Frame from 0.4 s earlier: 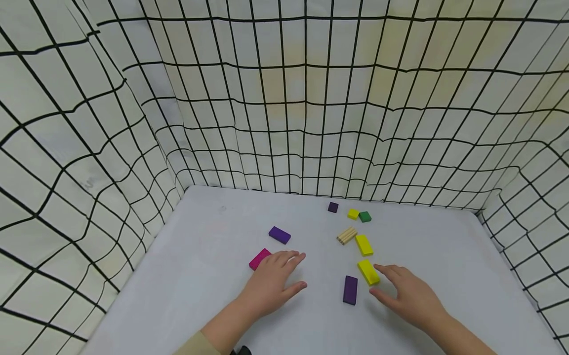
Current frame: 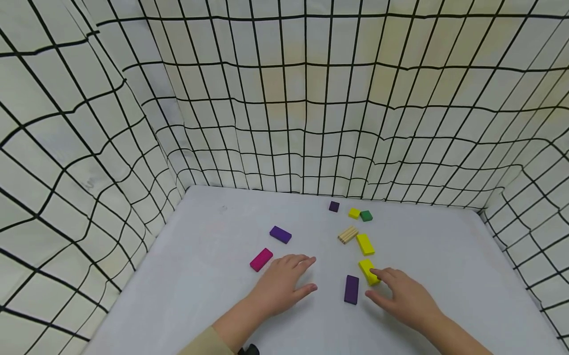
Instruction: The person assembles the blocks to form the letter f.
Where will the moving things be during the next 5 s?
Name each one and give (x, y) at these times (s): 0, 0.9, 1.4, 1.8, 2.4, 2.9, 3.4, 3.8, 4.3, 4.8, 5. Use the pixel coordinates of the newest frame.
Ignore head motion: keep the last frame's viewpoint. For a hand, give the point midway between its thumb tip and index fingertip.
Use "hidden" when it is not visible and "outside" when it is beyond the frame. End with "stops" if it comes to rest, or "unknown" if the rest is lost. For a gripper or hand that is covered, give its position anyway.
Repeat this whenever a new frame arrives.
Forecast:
dark purple rectangular block: (351, 289) (351, 289) (351, 289) (351, 289) (351, 287) (349, 287) (347, 288) (344, 288) (337, 289) (328, 292) (324, 293)
left hand: (305, 271) (320, 278) (328, 284) (335, 286) (337, 286) (336, 286) (335, 289) (332, 287) (325, 288) (316, 291) (312, 291)
right hand: (356, 282) (346, 293) (346, 293) (345, 292) (342, 291) (340, 290) (338, 288) (337, 287) (328, 288) (320, 291) (317, 292)

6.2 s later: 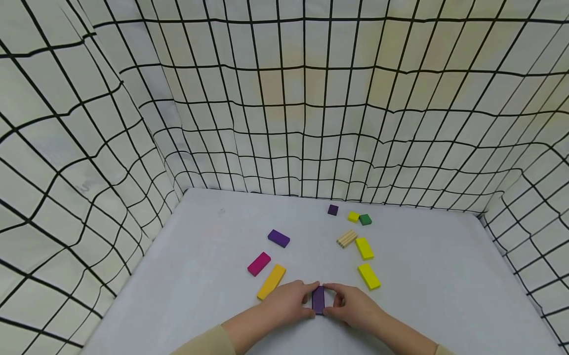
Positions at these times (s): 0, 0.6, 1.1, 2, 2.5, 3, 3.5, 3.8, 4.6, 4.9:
right hand: (311, 299) (311, 300) (312, 299) (351, 266) (355, 266) (353, 271) (353, 272) (354, 274) (355, 270) (347, 265)

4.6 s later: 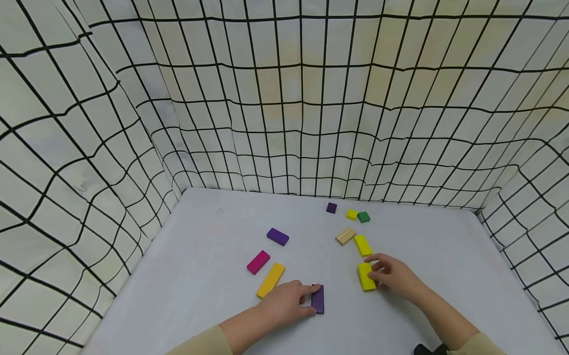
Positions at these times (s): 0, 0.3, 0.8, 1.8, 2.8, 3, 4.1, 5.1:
yellow rectangular block: (366, 276) (358, 272) (337, 269) (318, 272) stops
right hand: (354, 267) (346, 262) (326, 260) (307, 263) (306, 265) (307, 265) (307, 283) (307, 285)

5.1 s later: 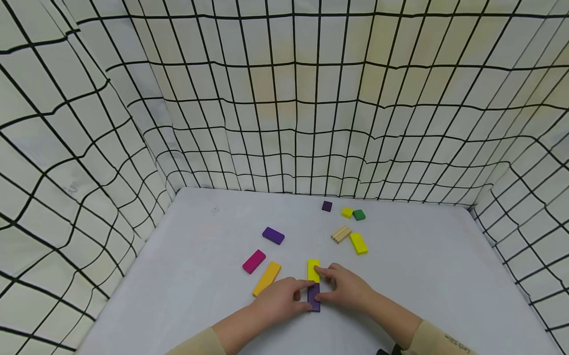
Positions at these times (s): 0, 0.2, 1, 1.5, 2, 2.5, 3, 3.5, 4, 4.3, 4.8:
left hand: (303, 294) (297, 291) (270, 271) (257, 273) (255, 275) (257, 278) (260, 280) (262, 281) (265, 282) (261, 280) (263, 277)

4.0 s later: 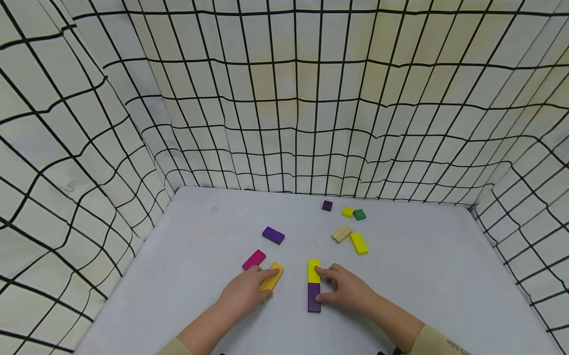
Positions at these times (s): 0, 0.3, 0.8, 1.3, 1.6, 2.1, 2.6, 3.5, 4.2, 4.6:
long orange block: (270, 280) (271, 284) (270, 285) (273, 277) (281, 266) (291, 252) (303, 241) (313, 240) stops
left hand: (265, 283) (261, 281) (263, 277) (264, 267) (270, 257) (281, 243) (291, 232) (300, 232) (301, 234) (301, 237)

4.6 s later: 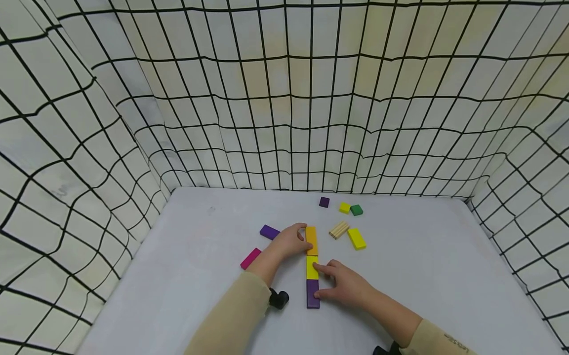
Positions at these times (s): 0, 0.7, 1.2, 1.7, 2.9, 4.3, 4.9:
violet rectangular block: (269, 232) (269, 232) (269, 232) (269, 232) (269, 232) (273, 233) (285, 231)
left hand: (299, 235) (299, 236) (299, 236) (293, 230) (261, 228) (263, 232) (276, 229)

